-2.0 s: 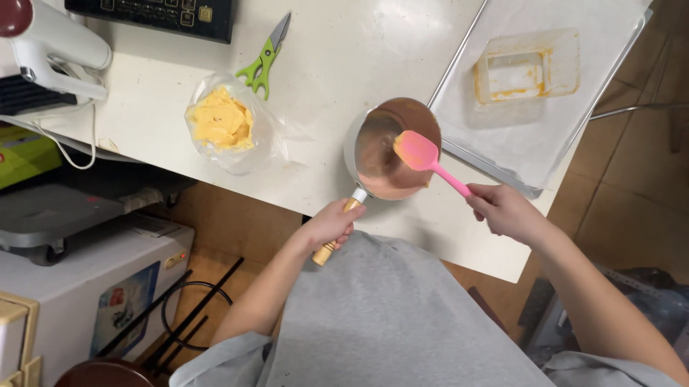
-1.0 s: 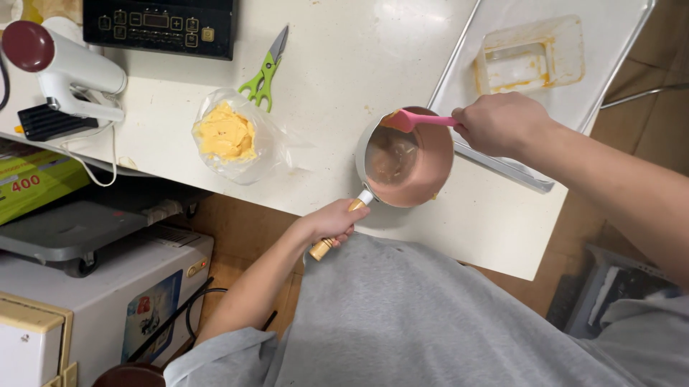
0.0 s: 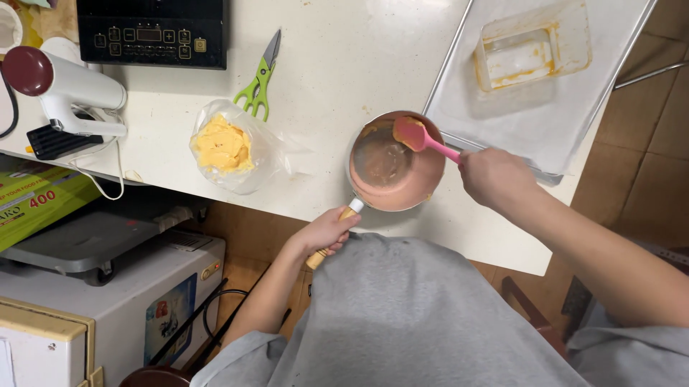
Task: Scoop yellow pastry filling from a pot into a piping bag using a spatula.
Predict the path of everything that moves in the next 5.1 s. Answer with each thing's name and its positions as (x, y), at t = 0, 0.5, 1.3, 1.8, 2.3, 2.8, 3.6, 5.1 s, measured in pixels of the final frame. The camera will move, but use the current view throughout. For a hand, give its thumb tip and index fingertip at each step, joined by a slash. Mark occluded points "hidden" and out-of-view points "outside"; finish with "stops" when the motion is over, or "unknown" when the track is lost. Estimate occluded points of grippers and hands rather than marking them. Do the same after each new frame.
saucepan with wooden handle: (395, 161) (399, 159) (389, 154) (395, 158) (396, 158) (393, 159) (401, 165) (403, 141)
pink silicone spatula: (430, 143) (397, 148) (414, 158) (394, 164) (402, 156) (387, 176) (400, 166) (291, 157)
left hand: (359, 217)/(355, 223) (366, 216)/(360, 224) (354, 210)/(350, 218) (361, 217)/(356, 212) (360, 216)/(355, 210) (359, 216)/(357, 213) (358, 216)/(354, 205) (255, 178)/(278, 164)
right hand: (464, 167)/(466, 167) (431, 164)/(438, 163) (452, 186)/(454, 183) (432, 184)/(434, 178) (440, 189)/(435, 183) (430, 190)/(427, 185) (441, 169)/(440, 171) (335, 199)/(322, 177)

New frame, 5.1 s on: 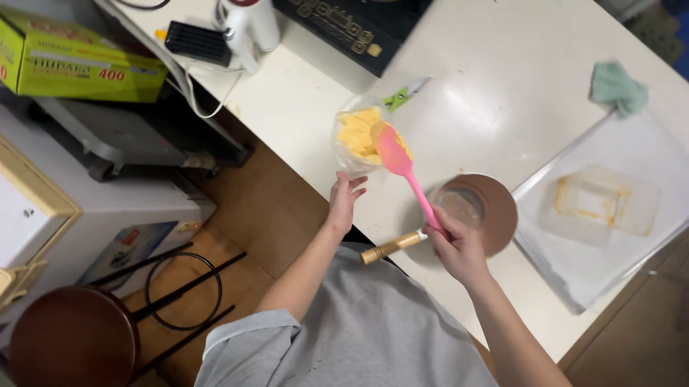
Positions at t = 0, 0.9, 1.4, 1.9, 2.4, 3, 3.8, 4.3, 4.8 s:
pink silicone spatula: (410, 177) (404, 196) (378, 164) (383, 200) (382, 176) (389, 233) (373, 175) (377, 204) (424, 262)
left hand: (341, 172)/(359, 171) (321, 147)/(374, 163) (324, 142)/(377, 157) (321, 136)/(375, 152) (330, 139)/(380, 156) (327, 141)/(376, 157) (326, 138)/(380, 155) (322, 135)/(380, 162) (322, 137)/(374, 162)
right hand: (429, 231)/(425, 207) (414, 262)/(418, 228) (372, 216)/(379, 198) (375, 251)/(386, 233) (378, 227)/(386, 206) (389, 288)/(396, 262) (377, 227)/(382, 200) (380, 266)/(387, 236) (407, 324)/(426, 295)

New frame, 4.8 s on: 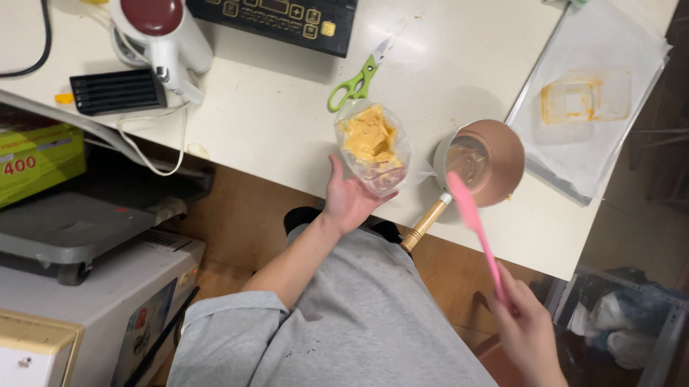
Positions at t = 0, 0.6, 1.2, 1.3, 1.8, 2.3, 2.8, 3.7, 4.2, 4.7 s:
saucepan with wooden handle: (480, 163) (480, 163) (493, 153) (489, 150) (512, 143) (511, 141) (514, 135) (527, 147) (538, 151) (541, 153)
pink silicone spatula: (480, 233) (504, 179) (579, 190) (562, 210) (554, 184) (560, 203) (540, 192) (537, 191) (519, 203) (544, 214)
left hand: (327, 153)/(388, 155) (329, 162)/(378, 161) (462, 204)/(449, 213) (464, 204)/(452, 212) (477, 199)/(458, 198) (477, 197)/(460, 198) (481, 192)/(471, 200) (477, 202)/(460, 195) (481, 201)/(465, 194) (479, 201)/(465, 190)
right hand: (494, 298)/(498, 263) (511, 209)/(506, 208) (596, 232)/(591, 223) (574, 250)/(573, 239) (580, 226)/(574, 209) (573, 240)/(561, 227) (538, 229)/(538, 213) (564, 224)/(555, 215) (540, 234)/(523, 229) (556, 228)/(536, 223)

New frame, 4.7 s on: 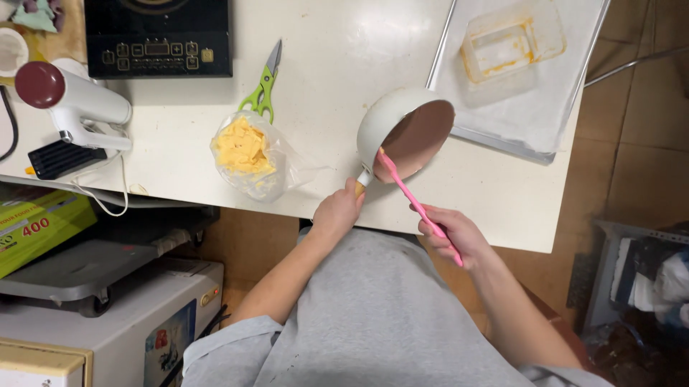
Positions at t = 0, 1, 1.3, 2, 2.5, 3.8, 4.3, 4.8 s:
saucepan with wooden handle: (405, 134) (338, 126) stops
pink silicone spatula: (411, 199) (292, 163) (282, 174) (298, 214) (378, 144) (405, 152) stops
clear piping bag of yellow filling: (249, 152) (261, 152) (226, 149) (211, 148) (233, 154) (186, 139) (188, 140) (205, 141)
left hand: (363, 195)/(350, 187) (290, 188)/(298, 177) (265, 201)/(276, 176) (199, 181)/(267, 173) (213, 186)/(276, 174) (203, 131)/(213, 142) (201, 133)/(209, 124) (227, 173)/(211, 158)
right hand: (430, 212)/(413, 209) (325, 209)/(304, 185) (311, 219)/(289, 194) (320, 275)/(308, 240) (386, 183)/(392, 168) (302, 154)/(286, 163) (299, 143)/(290, 165) (350, 145)/(335, 164)

